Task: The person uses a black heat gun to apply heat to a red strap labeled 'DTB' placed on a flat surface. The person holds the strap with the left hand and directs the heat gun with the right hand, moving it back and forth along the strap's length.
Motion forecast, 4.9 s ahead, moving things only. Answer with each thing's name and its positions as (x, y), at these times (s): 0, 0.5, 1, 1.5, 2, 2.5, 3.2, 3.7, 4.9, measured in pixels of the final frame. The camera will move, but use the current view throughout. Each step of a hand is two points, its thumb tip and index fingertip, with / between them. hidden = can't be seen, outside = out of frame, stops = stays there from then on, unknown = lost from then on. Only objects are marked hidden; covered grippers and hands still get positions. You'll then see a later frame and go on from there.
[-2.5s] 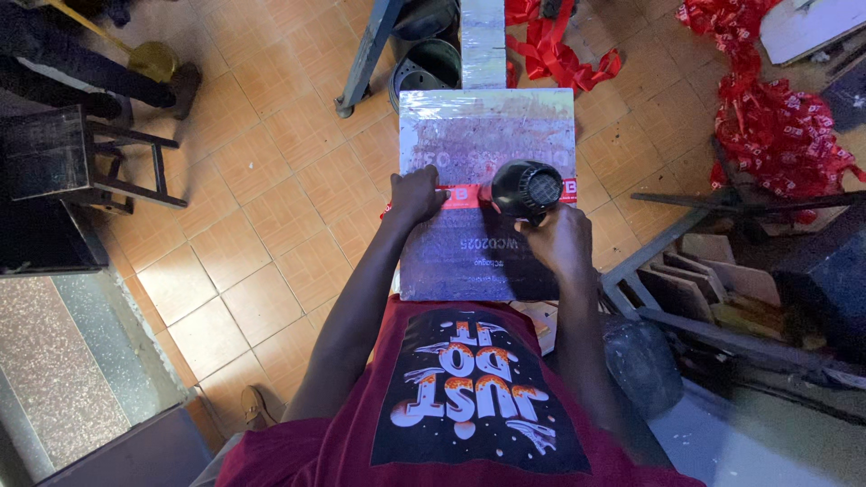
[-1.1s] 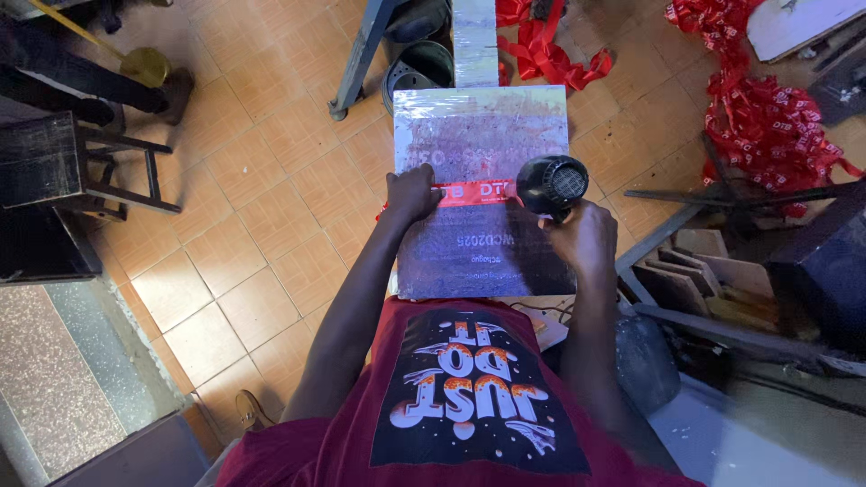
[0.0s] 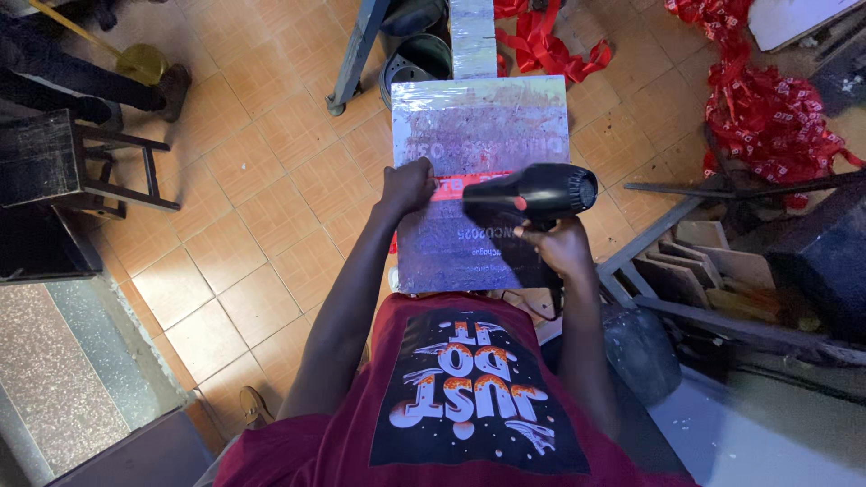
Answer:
black heat gun: (536, 193) (508, 216) stops
red DTB strap: (468, 184) (492, 181) (497, 183) (473, 181) (483, 176) (494, 162) (504, 172) (523, 170) (486, 171)
left hand: (435, 183)/(427, 178) (433, 182)/(429, 183) (440, 186)/(432, 178) (458, 173)/(457, 172) (411, 168)/(411, 168) (458, 174)/(460, 168) (441, 167)/(442, 173) (422, 150)/(418, 161) (410, 172)/(406, 176)
right hand: (519, 234)/(531, 220) (494, 251)/(500, 245) (538, 205)/(547, 204) (476, 173)/(474, 172) (541, 167)/(554, 175) (523, 145)/(523, 148) (557, 167)/(568, 169) (612, 183)/(606, 182) (567, 162)/(564, 153)

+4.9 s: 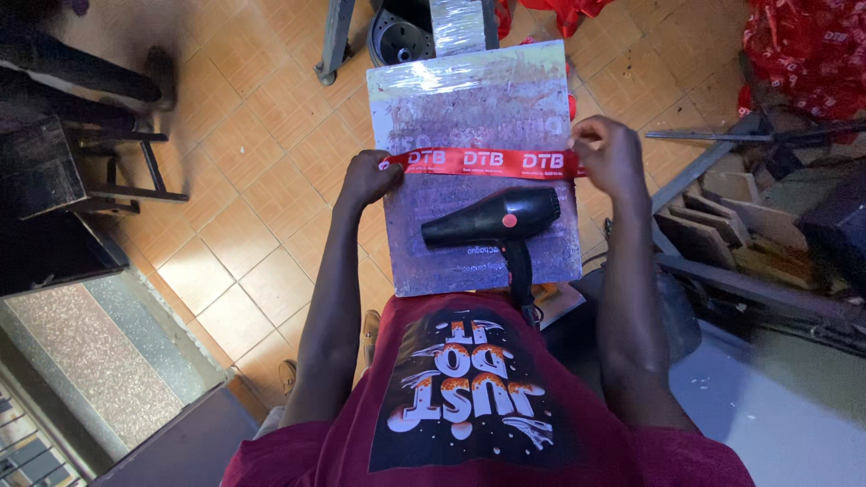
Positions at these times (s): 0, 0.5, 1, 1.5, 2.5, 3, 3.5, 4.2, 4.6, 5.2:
black heat gun: (502, 221) (502, 221) (504, 213) (547, 204) (498, 176) (485, 171) (500, 165) (537, 170) (491, 176) (525, 173)
red DTB strap: (483, 162) (489, 163) (489, 164) (484, 165) (456, 168) (440, 168) (449, 169) (474, 168) (442, 170) (468, 168)
left hand: (400, 170)/(396, 173) (410, 180)/(403, 179) (408, 175)/(406, 177) (409, 172)/(402, 178) (404, 165)/(401, 168) (404, 162)/(402, 166) (422, 167)/(411, 164) (415, 170)/(411, 165) (425, 171)/(417, 161) (429, 178)/(418, 161)
right hand: (574, 145)/(570, 135) (532, 241)/(544, 246) (499, 249)/(521, 246) (522, 238)/(529, 240) (486, 205)/(510, 207) (476, 199)/(505, 205) (492, 198)/(517, 197) (526, 201)/(549, 202) (481, 203)/(509, 205) (510, 201)/(541, 209)

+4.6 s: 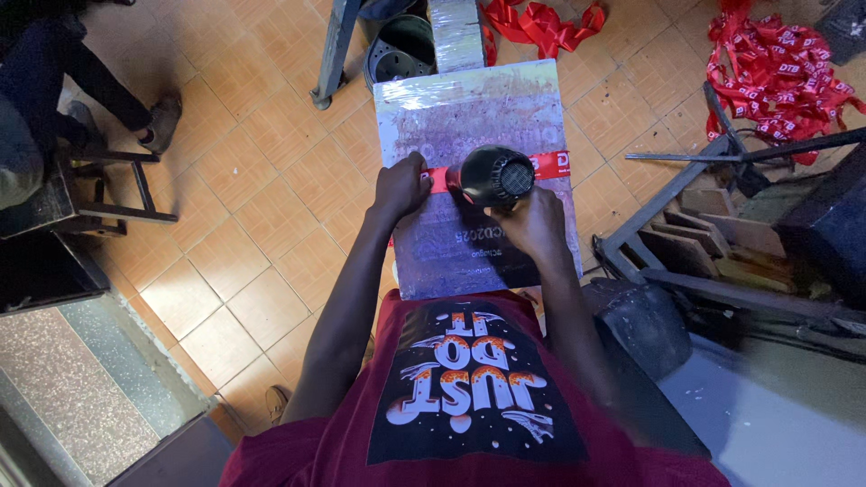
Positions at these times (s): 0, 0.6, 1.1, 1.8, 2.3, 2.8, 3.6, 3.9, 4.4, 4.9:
black heat gun: (495, 179) (527, 175) (499, 174) (507, 181) (564, 176) (530, 172) (516, 172) (517, 170) (502, 178) (522, 184)
red DTB strap: (445, 179) (469, 177) (448, 180) (457, 179) (491, 177) (469, 182) (448, 183) (461, 180) (449, 184) (468, 181)
left hand: (429, 179)/(421, 170) (433, 186)/(421, 170) (432, 188)/(421, 172) (433, 186)/(422, 172) (453, 185)/(451, 176) (439, 187)/(428, 174) (441, 188)/(428, 172) (440, 188)/(428, 171) (438, 189)/(428, 173) (434, 188)/(428, 175)
right hand: (486, 204)/(512, 207) (513, 202)/(541, 211) (493, 197)/(520, 209) (502, 211)/(529, 210) (555, 207)/(577, 211) (521, 199)/(546, 211) (503, 207)/(526, 203) (517, 200)/(539, 202) (495, 200)/(527, 207) (519, 215)/(547, 215)

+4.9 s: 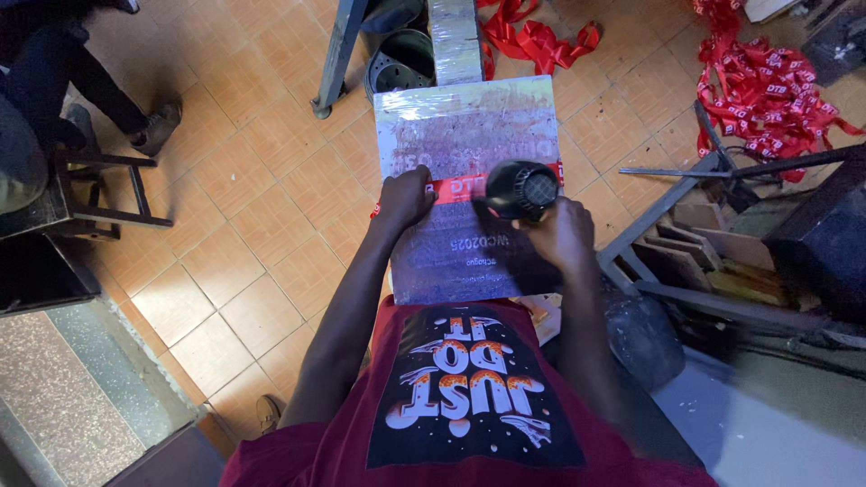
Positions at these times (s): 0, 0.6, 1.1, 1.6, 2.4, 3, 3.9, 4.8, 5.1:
black heat gun: (520, 191) (539, 177) (531, 186) (515, 189) (506, 182) (512, 186) (516, 185) (513, 192) (543, 184)
right hand: (517, 221)/(544, 221) (531, 210)/(560, 210) (528, 215)/(554, 216) (514, 219)/(540, 219) (501, 211)/(530, 210) (503, 216)/(541, 214) (511, 211)/(537, 220) (510, 222)/(536, 220) (534, 216)/(563, 219)

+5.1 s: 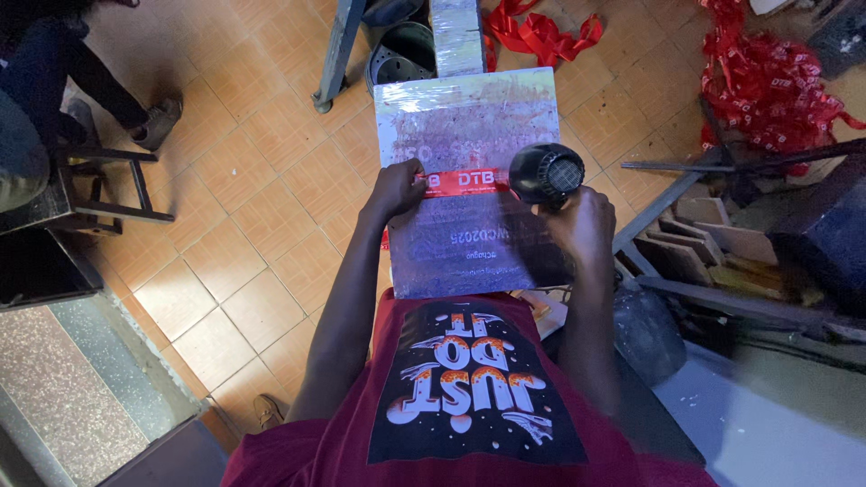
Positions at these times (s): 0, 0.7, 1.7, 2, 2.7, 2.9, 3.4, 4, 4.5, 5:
black heat gun: (545, 176) (518, 187) (550, 176) (506, 178) (507, 174) (508, 178) (503, 185) (518, 179) (533, 180) (529, 179)
red DTB strap: (474, 181) (466, 184) (474, 178) (448, 182) (449, 181) (454, 182) (447, 183) (463, 181) (471, 181) (470, 183)
left hand: (427, 182)/(420, 178) (426, 188)/(421, 181) (415, 178)/(408, 175) (428, 184)/(420, 175) (434, 180)/(425, 174) (433, 181)/(425, 175) (435, 181)/(425, 176) (431, 177)/(425, 178) (429, 178)/(424, 178) (447, 186)/(439, 177)
right hand: (536, 208)/(565, 211) (517, 214)/(545, 214) (540, 207)/(566, 209) (498, 207)/(528, 207) (499, 204)/(529, 203) (506, 209)/(529, 205) (496, 214)/(525, 212) (511, 208)/(540, 210) (528, 212)/(552, 211) (524, 211)/(548, 211)

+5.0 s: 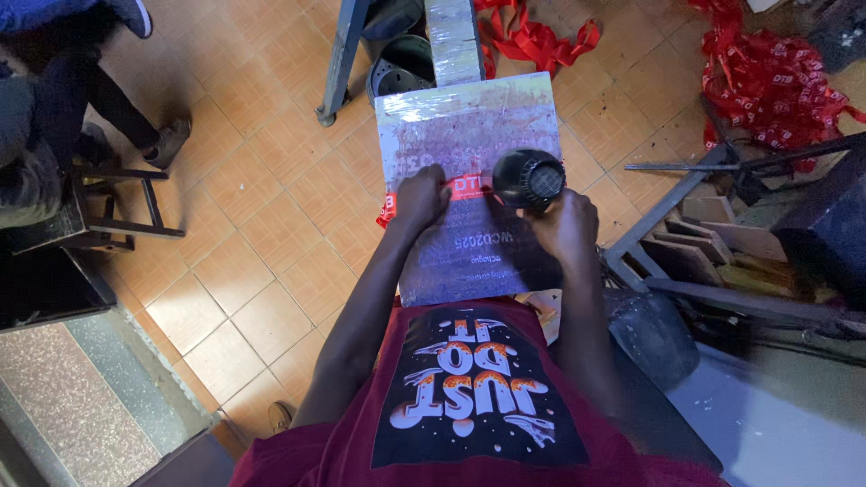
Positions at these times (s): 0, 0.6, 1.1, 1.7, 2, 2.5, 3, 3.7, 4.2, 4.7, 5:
black heat gun: (528, 180) (538, 181) (523, 187) (509, 188) (487, 183) (508, 185) (517, 182) (533, 177) (509, 178) (525, 185) (525, 177)
red DTB strap: (471, 187) (469, 186) (470, 185) (459, 186) (441, 188) (455, 187) (462, 184) (469, 185) (452, 187) (469, 186) (470, 184)
left hand: (448, 191)/(440, 182) (410, 192)/(403, 184) (427, 185)/(422, 178) (427, 184)/(421, 177) (429, 181)/(422, 178) (427, 185)/(422, 178) (437, 190)/(423, 178) (413, 186)/(405, 179) (433, 181)/(428, 177) stops
right hand: (524, 212)/(548, 211) (533, 215)/(552, 214) (523, 217)/(545, 213) (510, 218)/(529, 213) (490, 211)/(510, 204) (509, 216)/(528, 207) (512, 209)/(534, 206) (526, 205)/(548, 209) (505, 209)/(528, 205) (522, 217)/(543, 213) (522, 210)/(542, 205)

